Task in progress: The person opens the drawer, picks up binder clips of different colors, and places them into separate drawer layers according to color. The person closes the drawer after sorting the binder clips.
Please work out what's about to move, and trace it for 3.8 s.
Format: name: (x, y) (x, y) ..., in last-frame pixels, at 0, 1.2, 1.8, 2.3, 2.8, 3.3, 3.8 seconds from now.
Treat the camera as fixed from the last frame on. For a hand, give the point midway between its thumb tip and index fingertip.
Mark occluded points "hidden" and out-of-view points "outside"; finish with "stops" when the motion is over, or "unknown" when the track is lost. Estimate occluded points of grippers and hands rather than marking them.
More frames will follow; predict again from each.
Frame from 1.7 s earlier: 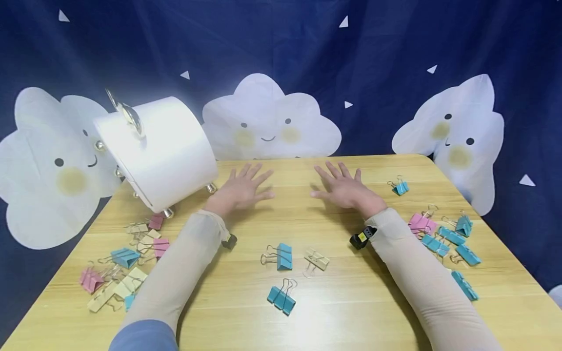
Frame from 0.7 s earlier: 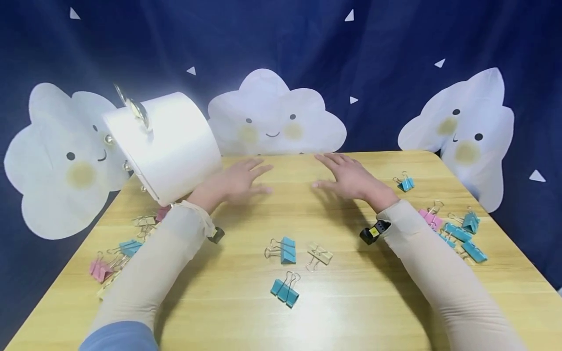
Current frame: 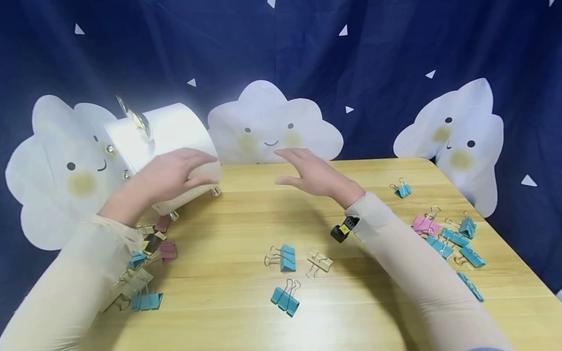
white drawer box with gold ears: (165, 154) (168, 157) (174, 158) (186, 164) (191, 168) stops
white top drawer with gold knob: (121, 144) hidden hidden (159, 165) (172, 167) (172, 163) (175, 161)
left hand: (214, 169) (146, 120) (153, 118) (180, 118) (193, 120) (181, 124) (174, 134)
right hand: (273, 164) (217, 149) (199, 148) (199, 136) (201, 129) (196, 115) (198, 115)

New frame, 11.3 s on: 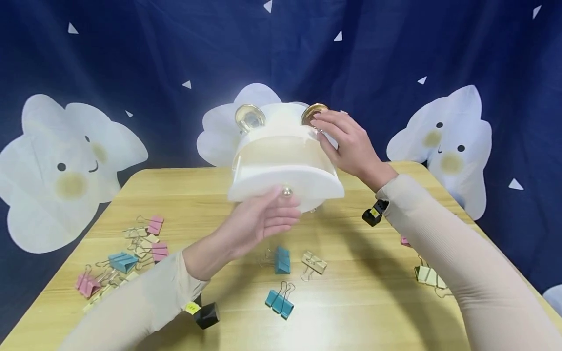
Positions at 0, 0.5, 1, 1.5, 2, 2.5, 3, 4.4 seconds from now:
blue binder clip: (282, 259) (282, 259) (282, 259) (282, 259) (280, 274) (270, 273) (262, 261) (255, 152)

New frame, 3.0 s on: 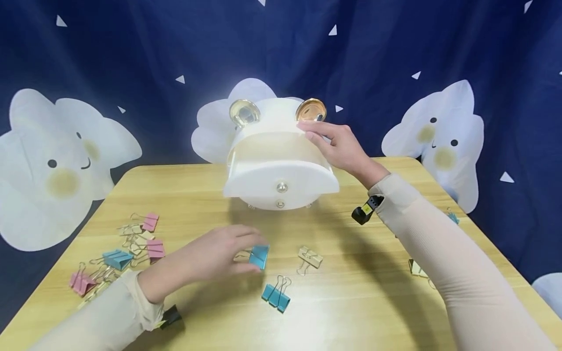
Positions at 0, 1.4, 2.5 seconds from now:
blue binder clip: (257, 256) (250, 147) hidden
left hand: (263, 259) (252, 150) (272, 164)

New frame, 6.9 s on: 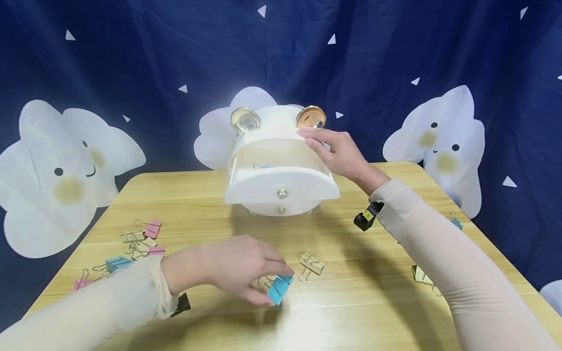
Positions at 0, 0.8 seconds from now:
blue binder clip: (278, 289) (270, 242)
left hand: (281, 291) (272, 246)

